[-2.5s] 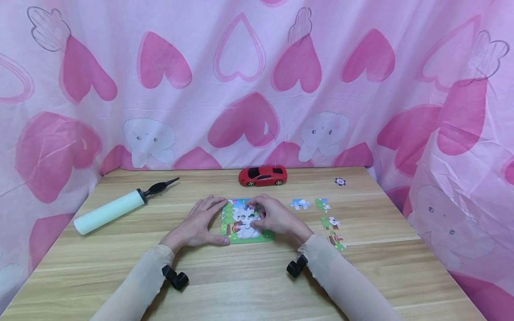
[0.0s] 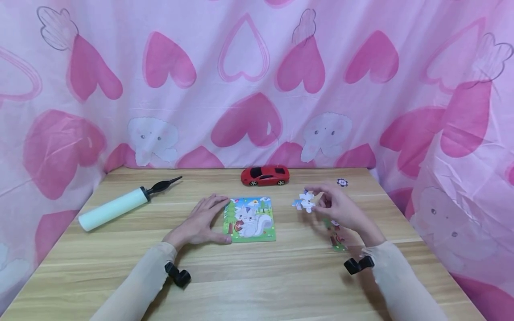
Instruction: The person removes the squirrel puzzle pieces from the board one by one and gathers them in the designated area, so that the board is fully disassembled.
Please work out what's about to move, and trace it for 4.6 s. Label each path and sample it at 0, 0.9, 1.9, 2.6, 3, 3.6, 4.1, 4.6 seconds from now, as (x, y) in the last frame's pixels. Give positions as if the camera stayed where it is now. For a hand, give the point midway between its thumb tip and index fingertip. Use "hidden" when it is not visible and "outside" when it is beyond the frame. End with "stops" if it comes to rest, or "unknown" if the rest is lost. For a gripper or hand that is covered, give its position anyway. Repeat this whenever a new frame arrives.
squirrel face puzzle piece: (307, 201) (309, 222) stops
right hand: (310, 201) (312, 221) (313, 221) (315, 215) (317, 206) (310, 199) (287, 189) (271, 192)

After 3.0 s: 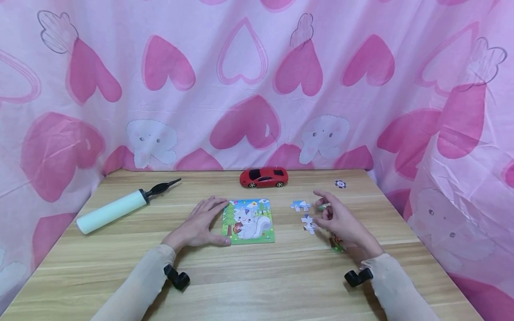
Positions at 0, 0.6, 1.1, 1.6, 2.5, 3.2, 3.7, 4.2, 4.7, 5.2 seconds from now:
right hand: (316, 207) (309, 200) (286, 190) (270, 193) (251, 218) (248, 229) (248, 232) (247, 235) (247, 236) (247, 231)

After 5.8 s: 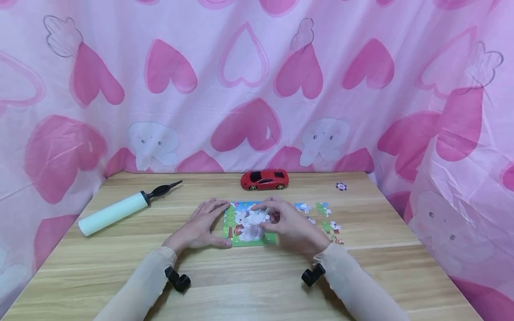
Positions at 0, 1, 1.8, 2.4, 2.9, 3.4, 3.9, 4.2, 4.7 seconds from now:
squirrel body puzzle piece: (258, 218) (301, 198) (313, 225) (315, 243) stops
right hand: (256, 219) (300, 201) (313, 227) (315, 246) (315, 249) (315, 248) (315, 247) (315, 245) (309, 230)

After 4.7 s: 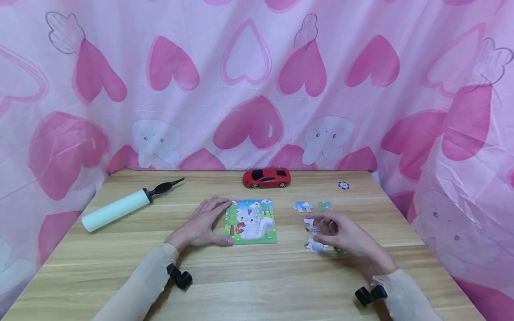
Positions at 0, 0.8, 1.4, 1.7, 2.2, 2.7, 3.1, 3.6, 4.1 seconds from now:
right hand: (311, 229) (285, 200) (266, 189) (264, 195) (260, 205) (260, 211) (258, 213) (258, 215) (259, 209)

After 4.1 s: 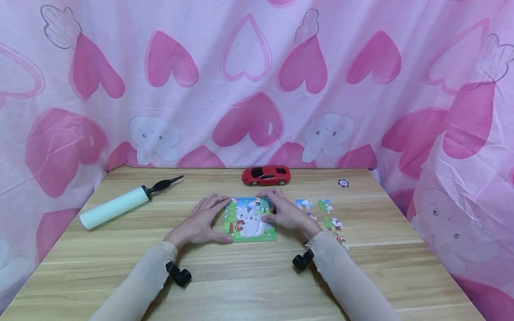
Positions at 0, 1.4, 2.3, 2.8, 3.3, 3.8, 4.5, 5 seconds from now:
sky and flower puzzle piece: (263, 206) (263, 205) (282, 184) (285, 186) (282, 199) (282, 204) stops
right hand: (259, 207) (262, 203) (282, 185) (286, 187) (283, 199) (282, 204) stops

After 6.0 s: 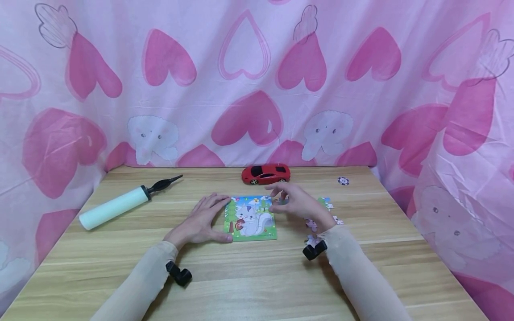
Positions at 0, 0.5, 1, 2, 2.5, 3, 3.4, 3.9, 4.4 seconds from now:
squirrel tail puzzle piece: (264, 217) (264, 217) (264, 216) (263, 216) (262, 215) (262, 210) (264, 203) (274, 197) (290, 200)
right hand: (268, 200) (261, 212) (261, 216) (260, 218) (261, 217) (262, 209) (264, 203) (275, 198) (289, 200)

